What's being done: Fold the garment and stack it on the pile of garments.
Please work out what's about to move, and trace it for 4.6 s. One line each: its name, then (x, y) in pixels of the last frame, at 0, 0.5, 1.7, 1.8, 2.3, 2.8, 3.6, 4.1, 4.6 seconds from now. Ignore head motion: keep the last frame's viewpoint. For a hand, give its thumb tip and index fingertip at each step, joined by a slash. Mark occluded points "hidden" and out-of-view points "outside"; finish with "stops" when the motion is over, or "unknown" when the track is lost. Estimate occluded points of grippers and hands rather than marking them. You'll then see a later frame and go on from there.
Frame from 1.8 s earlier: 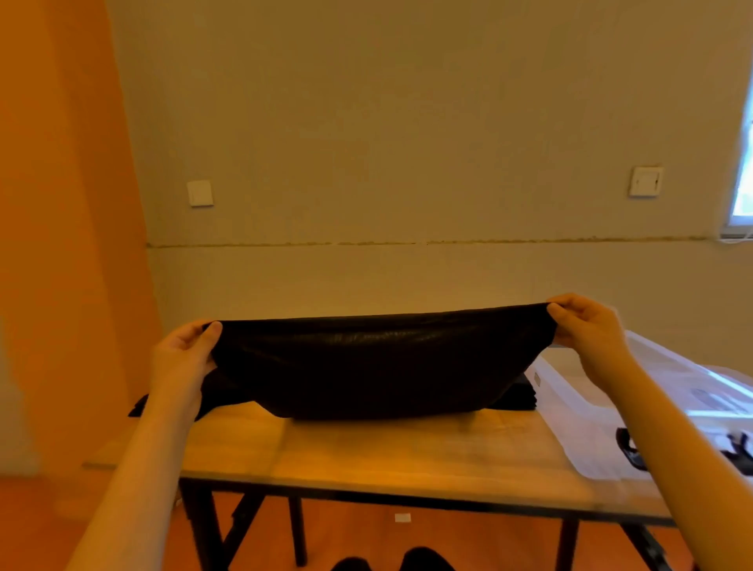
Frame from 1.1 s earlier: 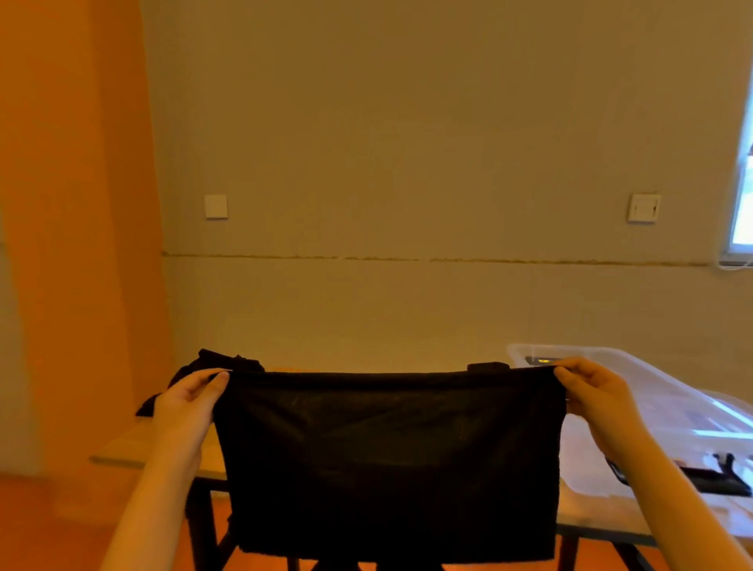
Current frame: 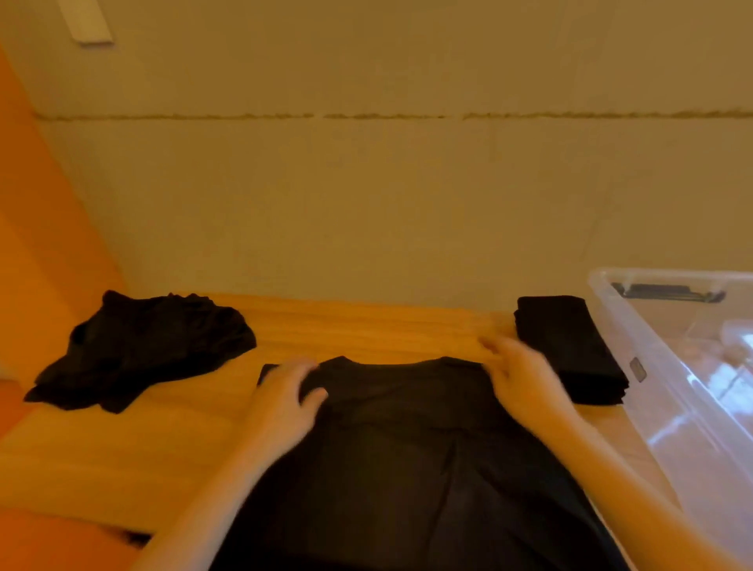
black garment: (412, 471) (395, 448) (372, 430) (376, 414) (371, 411) (380, 416) (375, 395) (382, 411) (375, 411)
left hand: (323, 380)/(312, 348) (323, 366)/(308, 337) (253, 332)/(254, 333) (249, 314)/(253, 314) (329, 353)/(318, 323) (345, 348)/(329, 322) (316, 415)/(308, 377) (271, 446)/(253, 406) (344, 368)/(335, 340)
right hand: (482, 360)/(478, 330) (453, 375)/(456, 342) (484, 326)/(483, 323) (489, 299)/(490, 294) (397, 354)/(401, 322) (418, 345)/(427, 315) (373, 443)/(376, 389) (493, 457)/(501, 404) (389, 372)/(399, 340)

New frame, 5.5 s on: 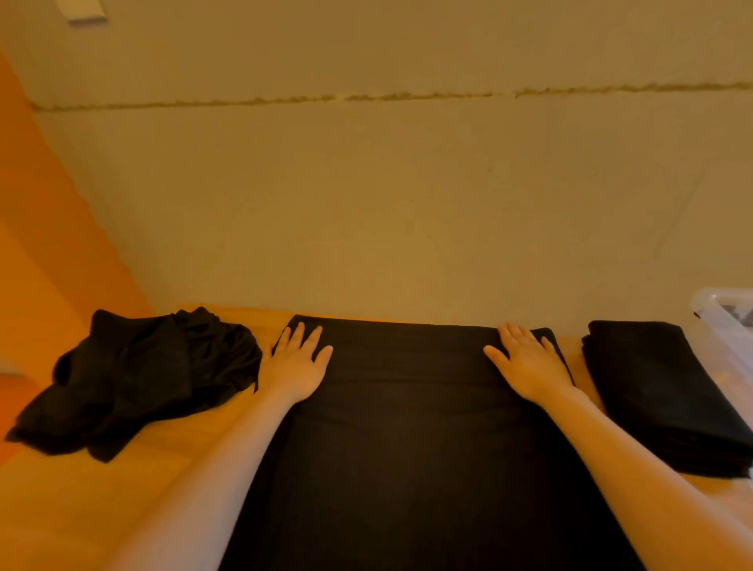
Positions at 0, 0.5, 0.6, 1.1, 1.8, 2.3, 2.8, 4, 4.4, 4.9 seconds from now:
black garment: (421, 447) (425, 460) (431, 465) (434, 529) (433, 539) (434, 569) (421, 387) (412, 479) (418, 444) (419, 486)
left hand: (328, 344)/(317, 323) (313, 493)/(301, 434) (284, 512)/(275, 450) outside/(258, 538) outside (128, 551)/(161, 535) (79, 158)/(106, 169) (234, 316)/(239, 340) (312, 323)/(309, 303) (395, 483)/(378, 413)
right hand: (488, 346)/(502, 321) (452, 522)/(456, 448) (491, 536)/(495, 456) outside outside outside outside (589, 333)/(581, 334) (522, 314)/(522, 295) (458, 528)/(449, 418)

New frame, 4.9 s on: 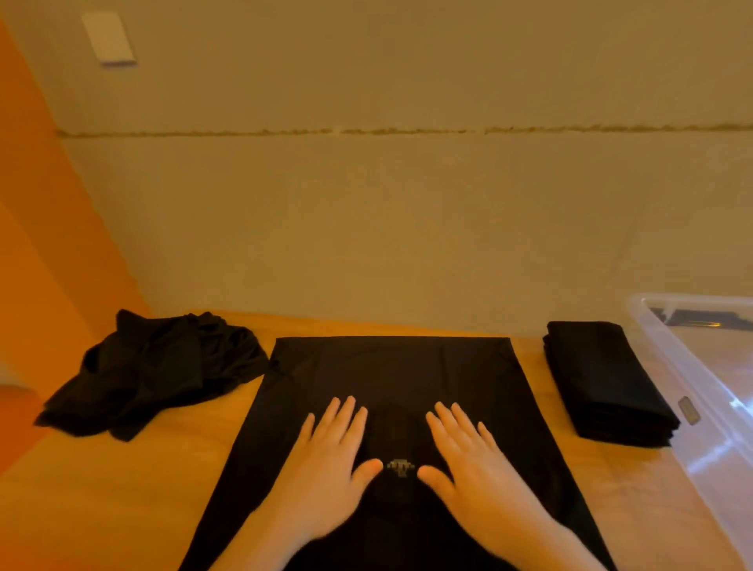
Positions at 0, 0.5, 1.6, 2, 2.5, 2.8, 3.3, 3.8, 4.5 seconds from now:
black garment: (398, 447) (397, 480) (424, 509) (421, 498) (424, 502) (415, 510) (406, 483) (400, 430) (402, 450)
left hand: (378, 449)/(365, 394) outside/(319, 471) outside outside (264, 500)/(280, 524) outside/(253, 556) (220, 445)/(229, 458) (266, 370)/(252, 361) (324, 434)/(302, 394)
right hand: (423, 464)/(423, 394) outside/(512, 481) outside outside (607, 568)/(589, 547) (636, 556)/(571, 494) (581, 430)/(569, 423) (521, 354)/(521, 335) (487, 438)/(505, 396)

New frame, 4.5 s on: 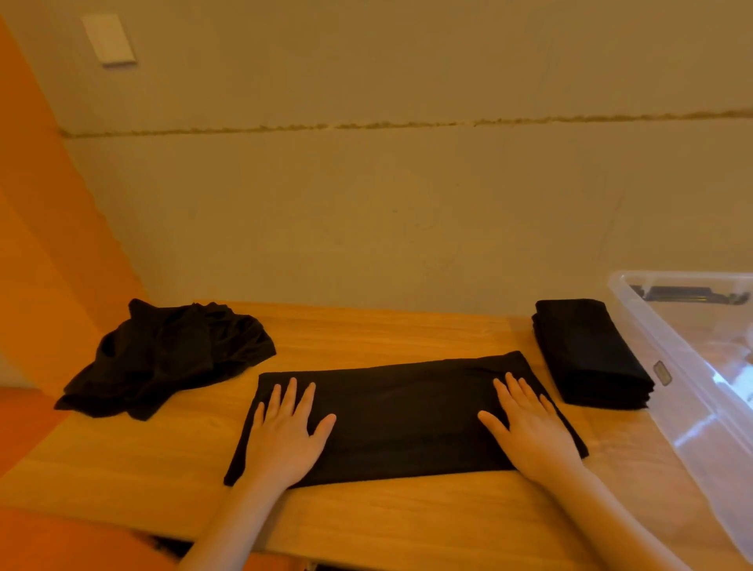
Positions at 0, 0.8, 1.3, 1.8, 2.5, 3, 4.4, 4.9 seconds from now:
black garment: (402, 419) (401, 429) (411, 415) (425, 420) (447, 419) (438, 409) (432, 404) (435, 438)
left hand: (329, 406)/(307, 372) (270, 410)/(242, 384) (337, 382)/(318, 355) (350, 395)/(310, 374) (382, 383)/(334, 367) (389, 374)/(346, 348) (429, 469)/(430, 429) outside/(437, 474)
right hand: (481, 405)/(496, 368) (493, 399)/(514, 369) (488, 390)/(503, 360) (511, 410)/(543, 387) (561, 454)/(576, 421) (560, 498)/(518, 429) (489, 498)/(469, 445) outside/(476, 481)

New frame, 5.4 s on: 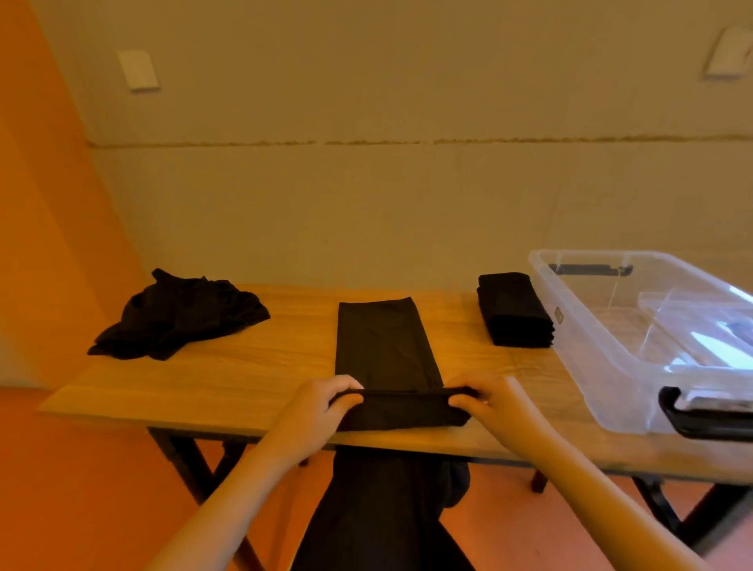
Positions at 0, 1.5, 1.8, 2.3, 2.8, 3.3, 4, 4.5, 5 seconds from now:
black garment: (388, 367) (386, 344) (381, 328) (380, 323) (380, 314) (383, 336) (378, 329) (379, 332) (373, 327)
left hand: (362, 389)/(377, 395) (344, 305)/(342, 303) (387, 335)/(387, 313) (380, 381)/(373, 340) (353, 338)/(361, 332) (347, 322)/(342, 321) (375, 329)/(365, 311) (368, 336)/(351, 314) (337, 339)/(334, 342)
right hand: (450, 397)/(437, 392) (414, 304)/(414, 296) (382, 333)/(374, 314) (409, 375)/(396, 340) (423, 350)/(412, 338) (411, 321)/(413, 316) (368, 322)/(369, 313) (388, 326)/(392, 298) (377, 332)/(378, 317)

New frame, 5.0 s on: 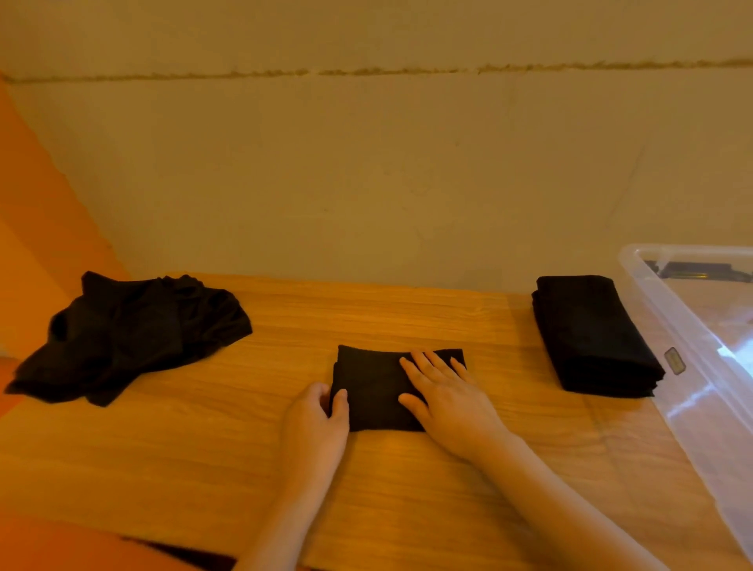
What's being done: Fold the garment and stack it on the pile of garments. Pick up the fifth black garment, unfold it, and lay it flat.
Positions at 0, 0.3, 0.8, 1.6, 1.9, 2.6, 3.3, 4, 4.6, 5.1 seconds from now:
black garment: (395, 389) (451, 408) (616, 486) (669, 498) (655, 489) hidden hidden hidden hidden hidden
black garment: (129, 331) (129, 331) (129, 331) (129, 331) (129, 331) (129, 331) (112, 329) (186, 271) (347, 239) (361, 290)
left hand: (341, 385)/(337, 385) (399, 367)/(395, 357) (441, 368)/(444, 359) (458, 385)/(448, 353) (450, 389)/(435, 350) (179, 356)/(147, 326) (121, 351)/(87, 326) (230, 132)/(252, 129) (316, 110)/(330, 138) (303, 187)/(296, 217)
right hand: (401, 393)/(399, 346) (450, 412)/(469, 364) (538, 426)/(566, 382) (549, 435)/(589, 383) (474, 413)/(498, 357) (252, 343)/(256, 302) (114, 303)/(126, 281) (217, 101)/(213, 119) (423, 111)/(438, 124) (443, 174)/(444, 186)

